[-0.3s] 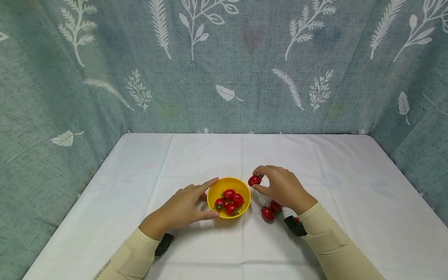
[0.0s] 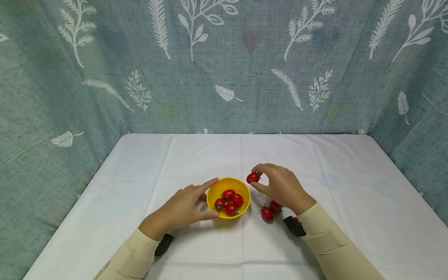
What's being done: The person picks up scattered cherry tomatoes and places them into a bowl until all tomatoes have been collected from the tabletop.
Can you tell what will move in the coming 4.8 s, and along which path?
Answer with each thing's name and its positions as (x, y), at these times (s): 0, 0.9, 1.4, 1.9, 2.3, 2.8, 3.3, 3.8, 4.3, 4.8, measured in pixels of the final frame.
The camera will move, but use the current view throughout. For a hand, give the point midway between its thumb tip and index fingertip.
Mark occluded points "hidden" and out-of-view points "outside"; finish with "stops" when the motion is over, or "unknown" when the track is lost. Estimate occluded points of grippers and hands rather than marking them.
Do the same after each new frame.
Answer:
red cherry tomato: (253, 178) (242, 186) (235, 195) (230, 199) stops
right hand: (243, 180) (232, 186) (225, 196) (222, 199) (223, 198) (228, 190) (248, 185) (267, 191) (272, 197) (272, 197)

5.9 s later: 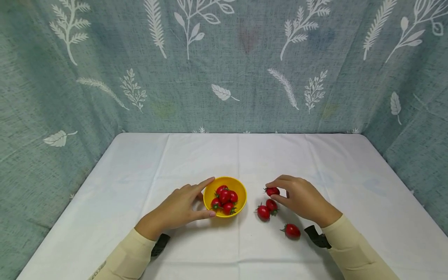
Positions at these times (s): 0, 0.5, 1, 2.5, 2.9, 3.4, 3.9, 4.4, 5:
red cherry tomato: (272, 191) (258, 194) (238, 198) stops
right hand: (260, 194) (246, 196) (226, 200) (256, 190) (261, 200) (261, 206) stops

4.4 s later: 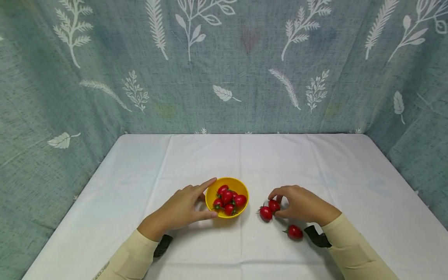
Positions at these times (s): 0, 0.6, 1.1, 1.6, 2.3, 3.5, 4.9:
red cherry tomato: (274, 205) (274, 204) (272, 196) (259, 186) (236, 187) stops
right hand: (264, 209) (264, 207) (261, 198) (249, 189) (227, 189) (229, 189) (259, 214)

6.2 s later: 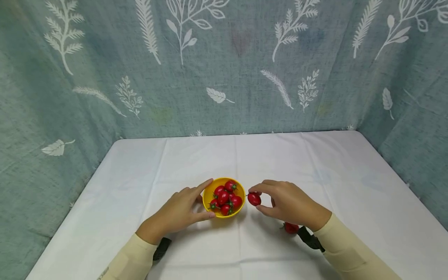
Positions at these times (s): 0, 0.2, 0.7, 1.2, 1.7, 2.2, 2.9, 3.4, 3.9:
red cherry tomato: (254, 199) (245, 194) (230, 195) (230, 194) (235, 192) stops
red cherry tomato: (291, 227) (291, 227) (291, 227) (291, 227) (291, 227) (291, 227) (290, 227) (282, 221) (247, 206)
right hand: (245, 201) (235, 197) (222, 195) (222, 193) (246, 199) (272, 219) (279, 229) (272, 224) (238, 210)

